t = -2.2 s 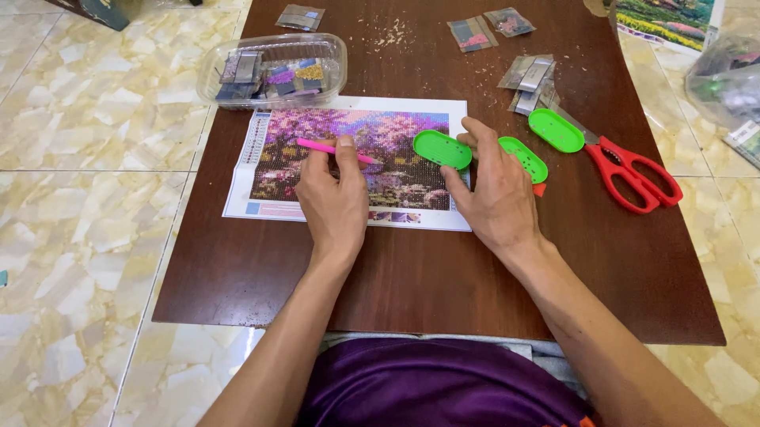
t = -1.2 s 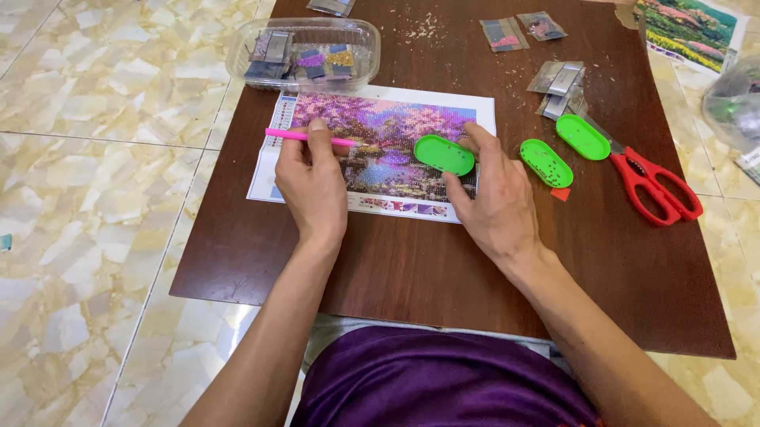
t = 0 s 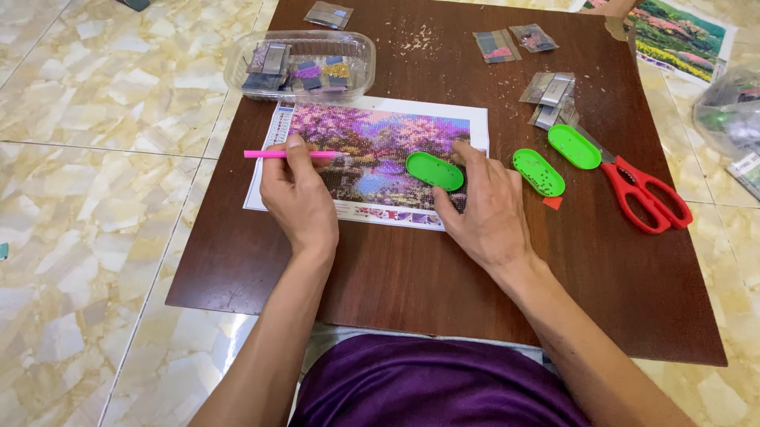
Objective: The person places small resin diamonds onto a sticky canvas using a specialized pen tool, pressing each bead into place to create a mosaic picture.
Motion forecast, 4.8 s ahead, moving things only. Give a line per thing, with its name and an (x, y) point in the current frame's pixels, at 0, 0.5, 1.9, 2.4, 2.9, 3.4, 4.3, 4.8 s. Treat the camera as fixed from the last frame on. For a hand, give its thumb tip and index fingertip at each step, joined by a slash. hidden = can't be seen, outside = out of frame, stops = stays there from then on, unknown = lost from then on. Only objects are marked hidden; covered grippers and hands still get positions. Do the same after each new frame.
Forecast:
pink diamond painting pen: (296, 154) (301, 152) (306, 153) (290, 155) (295, 154) (312, 151) stops
left hand: (293, 140)/(309, 153) (302, 137)/(318, 152) (305, 137)/(323, 153) (280, 142)/(307, 153) (281, 142)/(307, 152) (304, 139)/(327, 154) stops

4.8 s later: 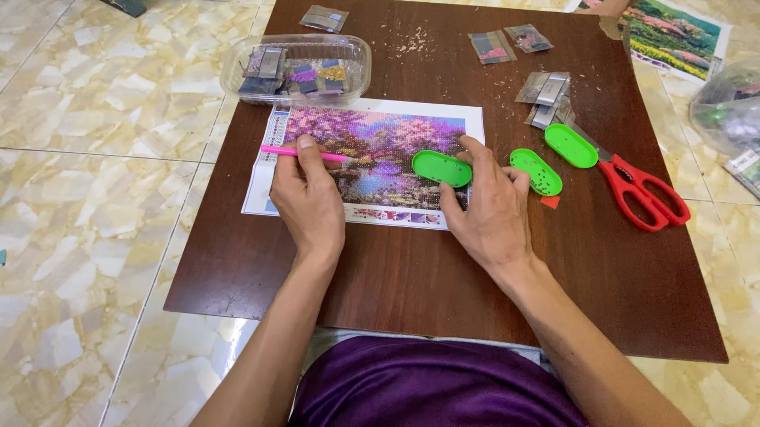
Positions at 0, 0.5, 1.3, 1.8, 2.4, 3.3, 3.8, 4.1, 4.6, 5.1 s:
green oval bead tray: (443, 167) (442, 168) (442, 167) (442, 167) (446, 166) (442, 168) (443, 165) (448, 163) (450, 161) (457, 158)
left hand: (298, 142)/(319, 159) (301, 144)/(323, 161) (303, 143)/(326, 157) (302, 141)/(325, 156) (307, 141)/(327, 157) stops
right hand: (445, 191)/(460, 139) (444, 191)/(460, 140) (445, 192)/(460, 140) (445, 191)/(460, 141) (449, 187)/(464, 140) (446, 192)/(454, 153) (448, 189)/(458, 149) (451, 187)/(460, 149) (454, 184)/(466, 144) (461, 182)/(477, 142)

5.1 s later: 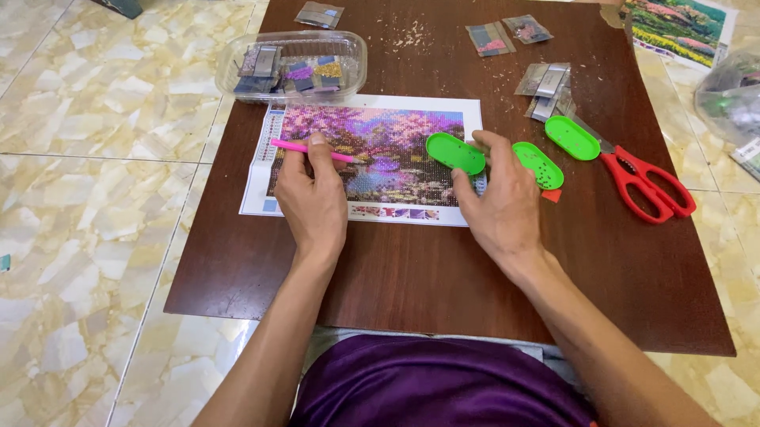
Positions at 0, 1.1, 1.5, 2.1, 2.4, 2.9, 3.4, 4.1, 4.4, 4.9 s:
pink diamond painting pen: (317, 152) (319, 151) (343, 155) (333, 154) (355, 158) (385, 171) (384, 170) (362, 158) stops
left hand: (307, 142)/(327, 156) (311, 140)/(329, 156) (347, 142)/(356, 153) (332, 143)/(345, 157) (360, 146)/(372, 167) (405, 169)/(401, 183) (399, 165)/(401, 182) (364, 149)/(374, 169) stops

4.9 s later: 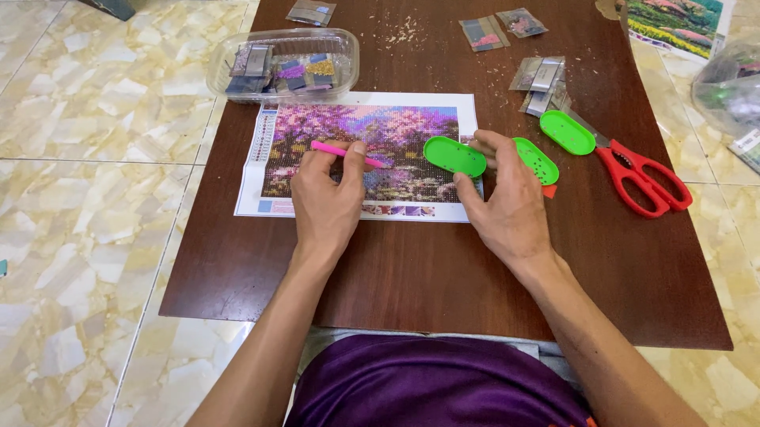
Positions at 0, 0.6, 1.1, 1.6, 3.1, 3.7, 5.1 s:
pink diamond painting pen: (351, 155) (346, 154) (331, 151) (307, 150) (314, 149) stops
left hand: (352, 145)/(364, 169) (345, 143)/(360, 166) (330, 145)/(349, 163) (306, 139)/(325, 150) (314, 137)/(331, 149) stops
right hand: (459, 181)/(475, 135) (456, 182)/(473, 134) (459, 177)/(478, 132) (456, 183)/(471, 141) (456, 219)/(455, 196) (455, 186)/(461, 159) (425, 200)/(415, 187)

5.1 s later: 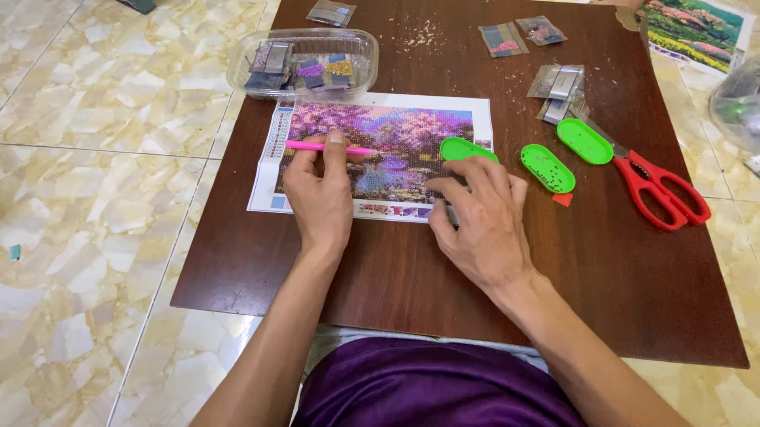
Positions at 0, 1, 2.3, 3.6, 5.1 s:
pink diamond painting pen: (332, 148) (346, 154) (327, 151) (382, 161) (355, 150)
diamond painting canvas with pink trees: (374, 157) (374, 158) (394, 161) stops
left hand: (335, 137)/(351, 150) (355, 143)/(365, 159) (325, 140)/(342, 151) (394, 157)/(398, 164) (359, 140)/(376, 157)
right hand: (440, 203)/(431, 190) (433, 215)/(428, 215) (469, 188)/(470, 168) (466, 178)/(476, 131) (473, 189)/(474, 141)

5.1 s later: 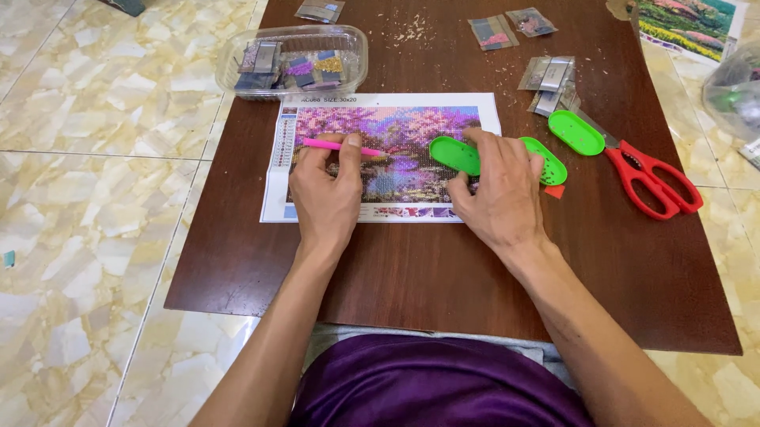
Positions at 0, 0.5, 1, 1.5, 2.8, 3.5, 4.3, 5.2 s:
pink diamond painting pen: (344, 147) (355, 150) (366, 151) (354, 147) (357, 148) (288, 151) (273, 162) (273, 177)
green oval bead tray: (457, 155) (461, 146) (466, 140) (479, 135) (460, 142) (450, 150) stops
left hand: (348, 137)/(366, 154) (358, 142)/(369, 158) (367, 148)/(375, 148) (360, 143)/(367, 144) (359, 142)/(366, 148) (271, 136)/(304, 151) (251, 142)/(296, 156) (250, 155)/(293, 159)
right hand: (465, 183)/(465, 136) (465, 173)/(473, 127) (468, 168)/(479, 123) (481, 160)/(497, 117) (464, 172)/(475, 124) (453, 178)/(465, 123) stops

